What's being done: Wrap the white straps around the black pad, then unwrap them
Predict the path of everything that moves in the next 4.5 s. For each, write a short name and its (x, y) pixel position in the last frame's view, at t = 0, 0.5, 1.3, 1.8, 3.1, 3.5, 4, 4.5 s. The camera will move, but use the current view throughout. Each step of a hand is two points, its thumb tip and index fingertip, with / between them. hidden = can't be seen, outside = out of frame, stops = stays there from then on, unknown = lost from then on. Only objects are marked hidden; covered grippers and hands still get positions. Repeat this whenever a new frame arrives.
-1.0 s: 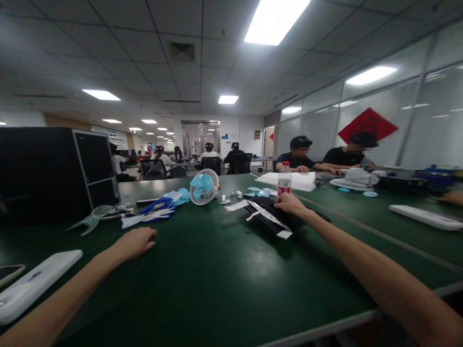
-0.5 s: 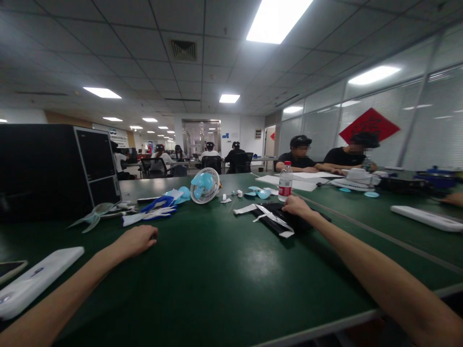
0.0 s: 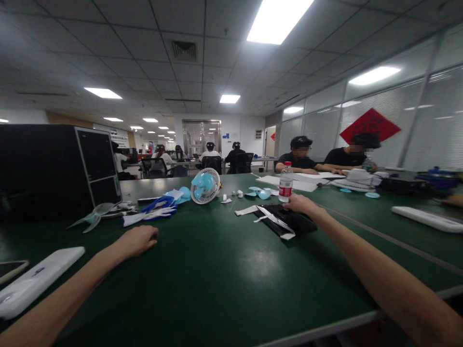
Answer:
black pad: (288, 220) (288, 220) (288, 220) (288, 220) (288, 220) (288, 220) (284, 220) (290, 240)
strip with white straps: (268, 214) (268, 214) (269, 215) hidden (249, 194) (252, 199) stops
right hand: (283, 206)/(289, 207) (282, 223)/(293, 227) (286, 230)/(292, 230) unknown

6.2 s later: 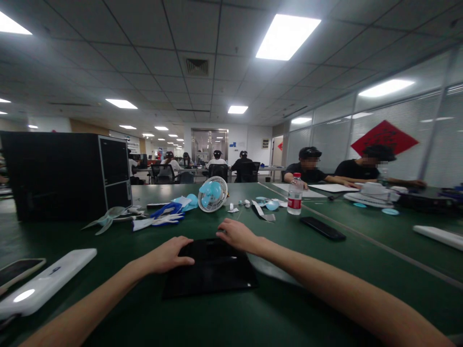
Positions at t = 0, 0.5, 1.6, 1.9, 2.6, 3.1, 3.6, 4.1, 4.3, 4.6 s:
strip with white straps: (260, 209) hidden (229, 204) (206, 224) (209, 260) (209, 269) (208, 270) (208, 270) (208, 271) (206, 273)
left hand: (194, 261)/(194, 241) (193, 260)/(194, 240) (185, 223)/(183, 212) (183, 216)/(186, 223) (192, 259)/(181, 267) (190, 270)/(180, 277) (188, 272)/(179, 277) (193, 274)/(212, 271) stops

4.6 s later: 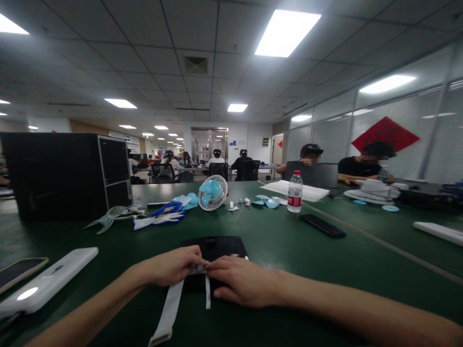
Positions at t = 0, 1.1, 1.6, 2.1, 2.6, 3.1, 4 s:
left hand: (191, 271)/(211, 271) (191, 271)/(209, 273) (192, 273)/(206, 276) (188, 274)/(200, 277) (186, 271)/(189, 274) (182, 272)/(185, 273) (167, 241)/(166, 242)
right hand: (217, 297)/(204, 279) (220, 330)/(203, 298) (215, 300)/(203, 273) (235, 287)/(224, 274) (251, 279)/(248, 278) (251, 279)/(248, 276) (210, 248)/(208, 241)

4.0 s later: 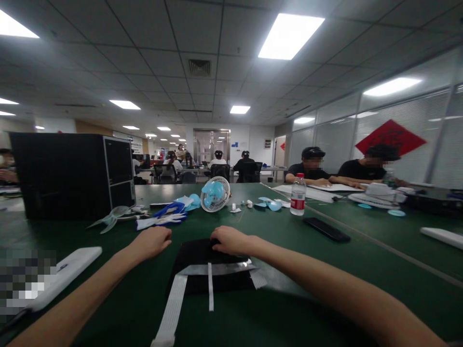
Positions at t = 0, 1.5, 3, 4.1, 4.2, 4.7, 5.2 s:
black pad: (213, 265) (306, 236) (314, 239) stops
strip with white straps: (211, 269) (286, 229) (288, 230) (285, 227) (285, 226) (273, 203) (260, 202)
left hand: (170, 241)/(169, 243) (170, 252)/(169, 249) stops
right hand: (213, 249)/(211, 243) (303, 227)/(307, 226) (303, 250)/(311, 247) unknown

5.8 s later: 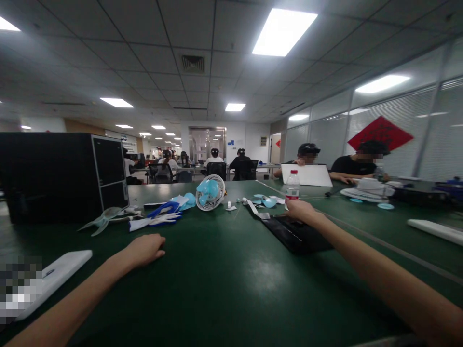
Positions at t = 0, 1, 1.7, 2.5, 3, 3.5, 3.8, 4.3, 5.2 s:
black pad: (299, 234) (316, 229) (246, 261) (210, 263) stops
strip with white straps: (254, 208) (254, 208) (254, 208) (254, 208) (254, 210) (258, 198) (261, 191) (257, 188) (208, 220)
left hand: (163, 254)/(162, 250) (162, 255)/(163, 250) (163, 253)/(163, 249) (188, 255)/(188, 240) (186, 257)/(187, 240) (186, 257)/(187, 240) (185, 257)/(187, 240) (186, 258)/(186, 241) (182, 220)/(185, 226)
right hand: (285, 214)/(288, 212) (316, 207)/(316, 206) (246, 239)/(245, 237) (228, 222)/(230, 218) (260, 219)/(262, 216) unknown

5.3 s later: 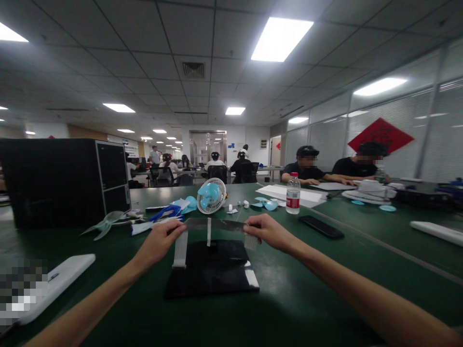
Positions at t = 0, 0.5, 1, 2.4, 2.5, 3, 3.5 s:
strip with white straps: (210, 224) (210, 263) (209, 271) (205, 277) (205, 277) (208, 272) (208, 273)
left hand: (187, 226)/(187, 231) (188, 264)/(183, 270) (185, 273)/(181, 277) (190, 276)/(210, 277) stops
right hand: (242, 229)/(246, 237) (243, 253)/(247, 257) (242, 264)/(243, 265) (213, 306)/(203, 286) (213, 306)/(201, 284) (215, 339)/(203, 294) (220, 345)/(201, 308)

